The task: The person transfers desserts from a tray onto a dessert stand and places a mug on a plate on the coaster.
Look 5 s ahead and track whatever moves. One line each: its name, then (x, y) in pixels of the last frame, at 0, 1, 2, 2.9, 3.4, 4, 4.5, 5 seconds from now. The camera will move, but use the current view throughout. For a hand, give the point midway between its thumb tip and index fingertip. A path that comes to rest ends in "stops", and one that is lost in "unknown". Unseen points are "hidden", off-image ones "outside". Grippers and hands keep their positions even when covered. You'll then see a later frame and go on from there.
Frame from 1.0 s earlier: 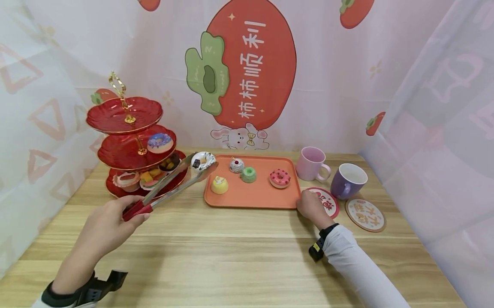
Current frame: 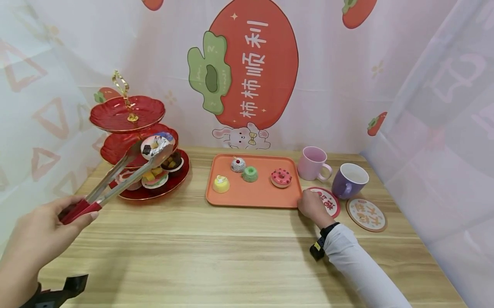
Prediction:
metal tongs with red handle: (114, 182) (86, 174) (92, 170) hidden hidden (82, 175) (101, 183) (120, 185)
white donut with chocolate drizzle: (154, 147) (118, 144) (120, 147) (123, 149) stops
left hand: (87, 210) (51, 200) (58, 196) unknown

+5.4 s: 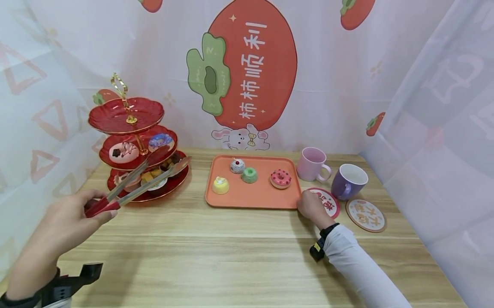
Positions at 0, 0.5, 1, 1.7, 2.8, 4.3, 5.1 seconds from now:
metal tongs with red handle: (136, 184) (150, 181) (171, 182) (207, 188) (241, 195) (251, 192) (244, 192)
left hand: (107, 208) (121, 204) (143, 204) (179, 205) (218, 208) (230, 204) (221, 204)

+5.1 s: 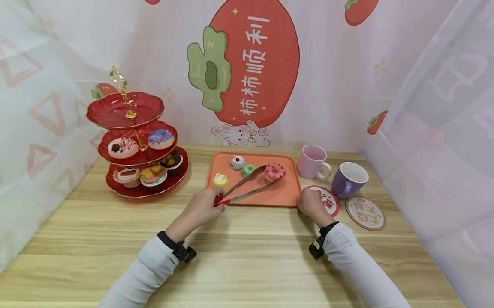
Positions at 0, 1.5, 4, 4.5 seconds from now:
metal tongs with red handle: (244, 189) (148, 174) (90, 180) (103, 166)
pink donut with sprinkles: (275, 172) (187, 137) (155, 145) (154, 146)
left hand: (221, 201) (121, 202) (43, 202) (70, 188)

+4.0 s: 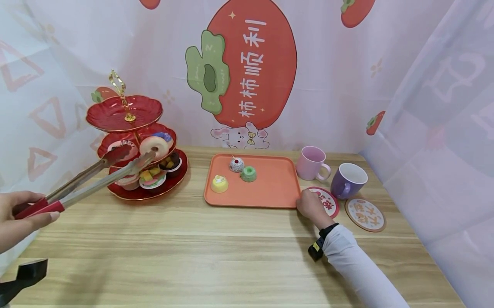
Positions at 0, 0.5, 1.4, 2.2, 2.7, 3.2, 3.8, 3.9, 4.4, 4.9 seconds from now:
metal tongs with red handle: (90, 182) (102, 168) (98, 175) (76, 189) (79, 182) (89, 180) (85, 188) (84, 188) (82, 187) (97, 186)
pink donut with sprinkles: (154, 147) (153, 148) (148, 152) (139, 159) (139, 151) (143, 149) (140, 156) stops
left hand: (43, 205) (69, 190) (63, 199) (28, 213) (35, 209) (52, 204) (42, 212) (41, 213) (39, 213) (61, 210)

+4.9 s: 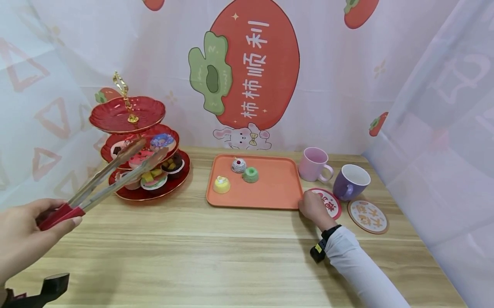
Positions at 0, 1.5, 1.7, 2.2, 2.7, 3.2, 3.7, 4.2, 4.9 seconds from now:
metal tongs with red handle: (100, 187) (180, 201) (182, 203) (190, 201) (192, 200) (191, 201) (190, 201) (189, 201) (185, 196)
left hand: (65, 211) (153, 219) (155, 221) (163, 220) (166, 218) (164, 218) (165, 218) (163, 218) (159, 215)

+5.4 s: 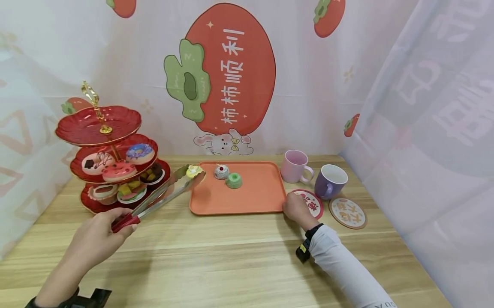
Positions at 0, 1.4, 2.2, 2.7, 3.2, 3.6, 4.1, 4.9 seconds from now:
metal tongs with red handle: (157, 200) (126, 177) (103, 154) (84, 145) stops
small yellow cake: (194, 173) (170, 142) (149, 119) (127, 109) (123, 112) (123, 114) (121, 116) (123, 119)
left hand: (128, 222) (94, 201) (69, 182) (51, 172) (54, 170) (57, 171) (49, 173) (54, 174)

